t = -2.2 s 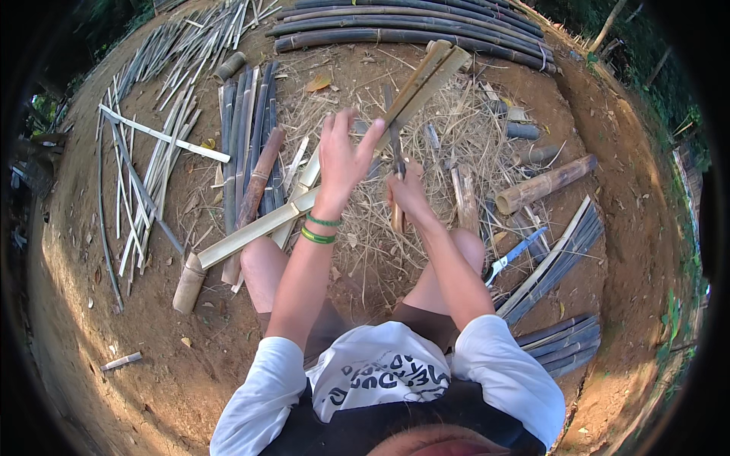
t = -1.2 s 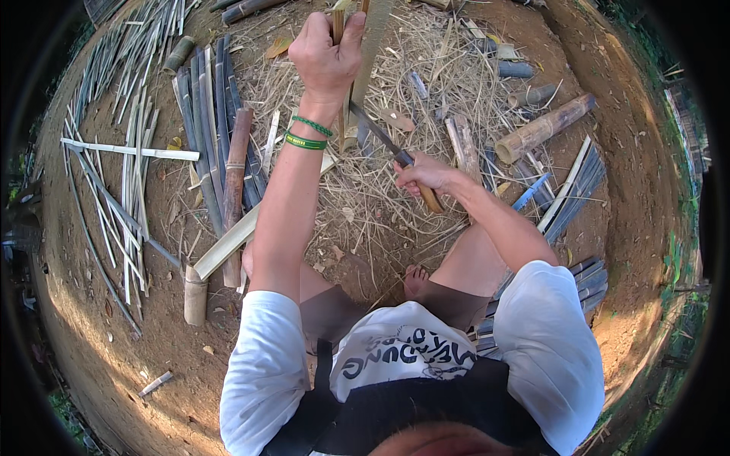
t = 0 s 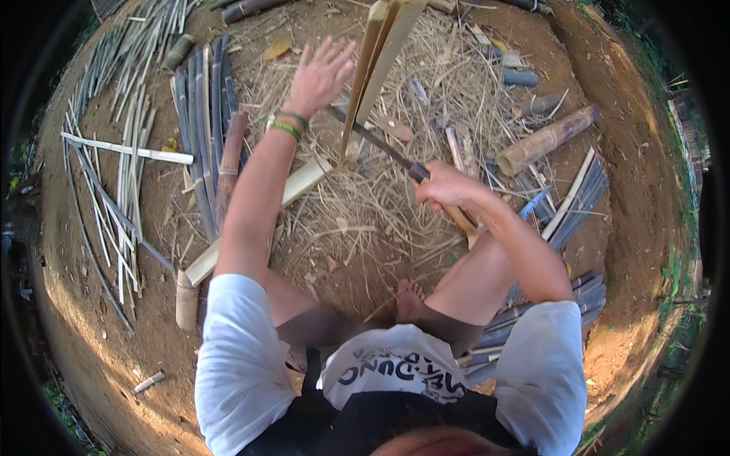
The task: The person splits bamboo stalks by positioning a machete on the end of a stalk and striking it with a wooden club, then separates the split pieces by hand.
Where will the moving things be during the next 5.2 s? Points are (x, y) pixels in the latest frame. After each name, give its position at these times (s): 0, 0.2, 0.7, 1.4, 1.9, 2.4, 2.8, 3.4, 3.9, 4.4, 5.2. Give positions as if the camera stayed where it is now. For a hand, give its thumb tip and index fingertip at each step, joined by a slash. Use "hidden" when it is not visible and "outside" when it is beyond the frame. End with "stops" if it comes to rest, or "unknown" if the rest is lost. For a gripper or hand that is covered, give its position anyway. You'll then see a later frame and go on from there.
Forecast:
machete with wooden handle: (399, 157) (399, 157) (317, 178) (310, 142) (317, 140) (329, 138) (332, 152) (365, 168) (370, 166) (361, 187) (344, 174)
reddish-brown bamboo strip: (360, 74) (364, 73) (291, 65) (306, 79) (319, 70) (328, 68) (348, 62) (356, 66) (375, 59) (312, 93) (276, 120)
dark brown bamboo strip: (381, 68) (384, 68) (314, 58) (330, 62) (331, 65) (340, 67) (361, 57) (373, 60) (392, 59) (347, 71) (381, 126)
wooden club: (462, 154) (462, 154) (462, 154) (471, 159) (476, 54) (433, 79) (413, 142) (430, 155) stops
left hand: (346, 58)/(347, 33) (358, 46)/(360, 19) (345, 168)/(324, 181) (299, 183)/(283, 170) (312, 176)/(288, 178) (322, 176)/(299, 180) (338, 175)/(315, 178) (353, 167)/(354, 175) (400, 49)/(344, 20) (315, 19)/(306, 31) (229, 55)/(243, 66)
right hand: (419, 196)/(424, 186) (416, 205)/(422, 196) (340, 176)/(330, 193) (457, 195)/(471, 181) (470, 118)/(499, 73) (440, 135)/(460, 83) (413, 164)/(426, 122) (352, 175)/(356, 176) (369, 187)/(374, 185) (355, 219)/(362, 213) (344, 216)/(353, 215)

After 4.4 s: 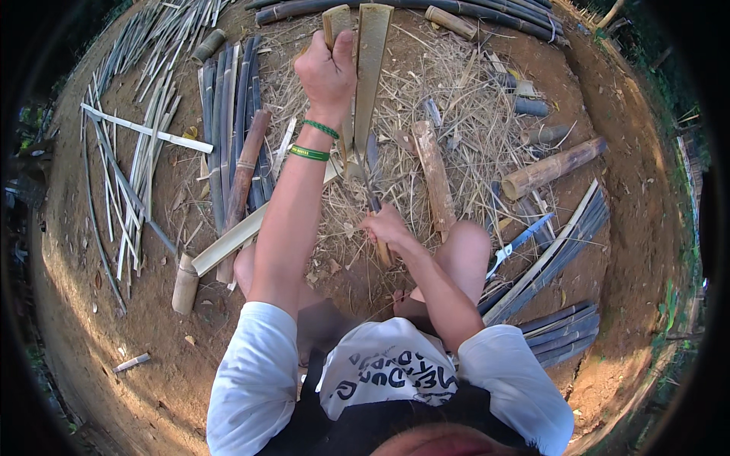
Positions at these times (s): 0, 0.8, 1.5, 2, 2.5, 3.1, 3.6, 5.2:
machete with wooden handle: (371, 194) (357, 180) (418, 175) (502, 152) (498, 154) (500, 152) (518, 204) (473, 217)
reddish-brown bamboo strip: (341, 97) (306, 116) (359, 105) (412, 129) (404, 151) (393, 151) (404, 128) (406, 202)
dark brown bamboo strip: (368, 85) (395, 140) (395, 140) (395, 140) (393, 144) (389, 141) (391, 93) (358, 214)
left hand: (352, 33)/(342, 42) (276, 51)/(283, 65) outside (467, 76)/(454, 76) (384, 191)/(364, 161) (377, 172)/(366, 157) (375, 160)/(373, 145) (361, 216)/(364, 222)
right hand: (362, 224)/(369, 218) (353, 219)/(361, 219) (396, 195)/(397, 205) (476, 155)/(469, 160) (473, 158)/(470, 167) (485, 158)/(475, 168) (502, 201)/(504, 206) (409, 244)/(407, 246)

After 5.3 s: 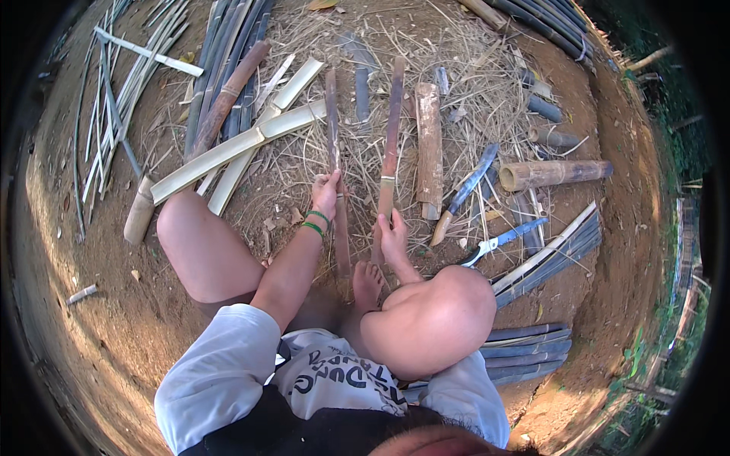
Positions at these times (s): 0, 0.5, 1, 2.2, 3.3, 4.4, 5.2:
reddish-brown bamboo strip: (389, 165) (352, 181) (356, 183) (355, 187) (565, 167) (220, 83) (211, 93)
dark brown bamboo strip: (336, 171) (340, 181) (346, 183) (342, 186) (274, 60) (88, 173) (88, 184)
pale split bamboo half: (240, 144) (240, 144) (240, 144) (240, 144) (240, 144) (240, 144) (270, 165)
left hand: (337, 170)/(337, 177) (340, 174)/(339, 179) (345, 174)/(348, 179) (354, 184)/(347, 184) (284, 35)/(272, 41) (67, 168)/(75, 183) (68, 180)/(77, 187)
right hand: (380, 215)/(379, 213) (357, 224)/(356, 214) (362, 229)/(358, 219) (356, 235)/(356, 234) (512, 228)/(524, 226) (211, 118)/(226, 115) (227, 189)/(231, 171)

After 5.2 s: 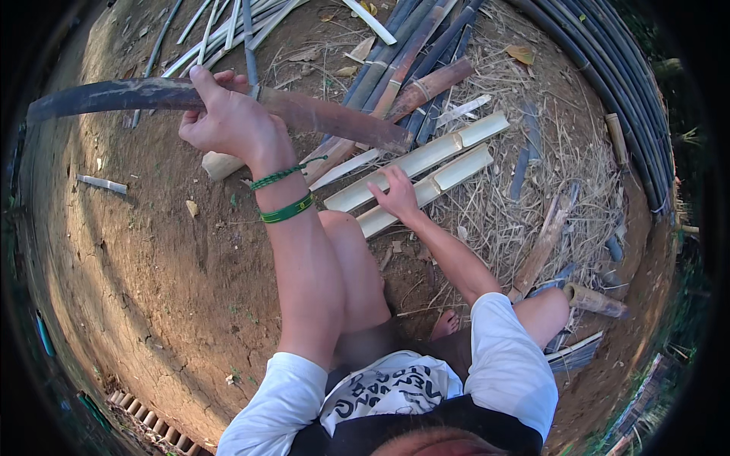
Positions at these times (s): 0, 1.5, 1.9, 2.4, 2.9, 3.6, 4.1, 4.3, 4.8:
reddish-brown bamboo strip: (397, 78) (397, 78) (405, 77) (524, 101) (568, 166) (625, 338) (495, 450) outside (410, 449)
dark brown bamboo strip: (228, 98) (241, 94) (249, 93) (413, 78) (567, 164) (632, 348) (497, 445) (452, 450) (415, 443)
wide brown bamboo section: (408, 100) (417, 127) (528, 232) stops
pale split bamboo half: (424, 192) (515, 294) stops
left hand: (195, 70)/(200, 88) (188, 75)/(195, 96) (207, 62)/(210, 86) (403, 27)/(397, 50) (570, 144)/(560, 151) (657, 261)/(651, 243) (518, 205)/(512, 187) (504, 195)/(498, 177) (487, 191)/(486, 172)
right hand: (369, 187)/(379, 169) (372, 118)/(388, 112) (387, 108)/(383, 110) (500, 153)/(494, 160) (494, 259)/(514, 245) (560, 378)/(579, 361) (472, 432)/(471, 433) (426, 438)/(423, 440) (381, 431)/(378, 432)

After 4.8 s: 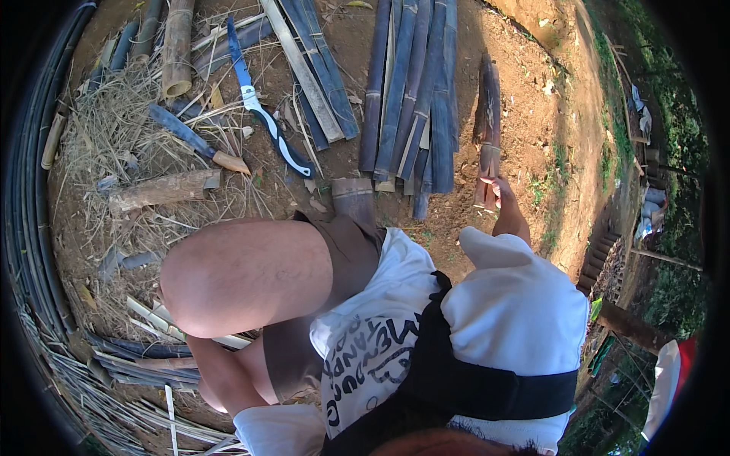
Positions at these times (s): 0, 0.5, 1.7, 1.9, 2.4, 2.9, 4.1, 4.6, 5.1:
reddish-brown bamboo strip: (494, 135) (487, 94) (461, 95) (449, 98) (445, 104) (440, 112) (376, 47) (205, 78) (188, 98)
dark brown bamboo strip: (482, 135) (469, 98) (426, 88) (426, 88) (426, 88) (411, 104) (338, 65) (178, 106) (182, 119)
pale split bamboo half: (194, 327) (194, 327) (194, 327) (194, 327) (194, 327) (194, 327) (194, 327) (194, 327) (204, 340)
left hand: (174, 277)/(166, 281) (184, 277)/(176, 279) (187, 271)/(177, 270) (186, 272)/(176, 272) (189, 276)/(179, 276) (189, 278)/(179, 277) (192, 273)/(181, 274) (202, 288)/(187, 292) (211, 314)/(200, 324)
right hand: (479, 176)/(484, 172) (458, 144)/(462, 141) (430, 119)/(436, 117) (418, 120)/(424, 117) (420, 126)/(424, 124) (410, 140)/(419, 136) (375, 106)/(380, 92) (251, 129)/(254, 110) (255, 129)/(251, 102)

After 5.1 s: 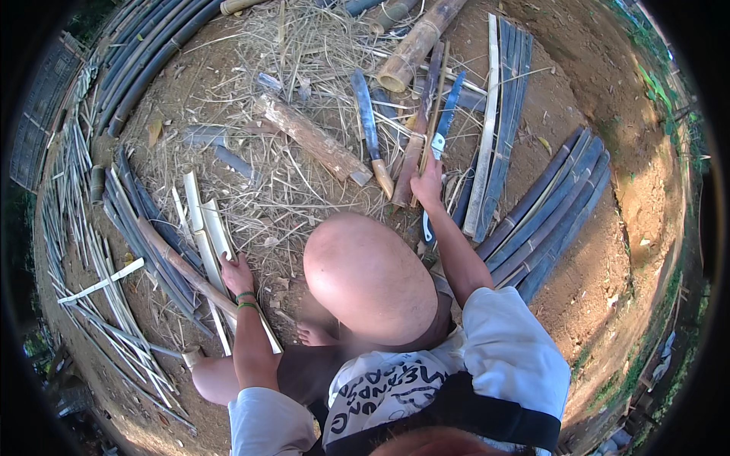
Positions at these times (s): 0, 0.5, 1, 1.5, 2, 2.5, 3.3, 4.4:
machete with wooden handle: (370, 131) (370, 131) (370, 131) (370, 131) (382, 111) (321, 44) (251, 284) (265, 298)
reddish-brown bamboo strip: (435, 114) (414, 130) stops
dark brown bamboo strip: (420, 123) (398, 130) stops
wide brown bamboo section: (188, 271) (185, 268) (172, 282) (176, 295) (175, 284) (139, 371) (170, 413) (189, 412)
left hand: (244, 255)/(225, 251) (252, 284)/(228, 291) (255, 296)/(235, 306) (253, 299)/(243, 317) (233, 274)/(228, 290) (198, 276)/(189, 267) (281, 315)/(264, 293) (307, 313)/(293, 315)
right hand: (416, 169)/(431, 148) (433, 193)/(447, 183) (420, 159)/(423, 145) (396, 171)/(400, 152) (394, 145)/(402, 136) (364, 74)/(361, 70) (324, 313)/(326, 294) (322, 305)/(329, 271)

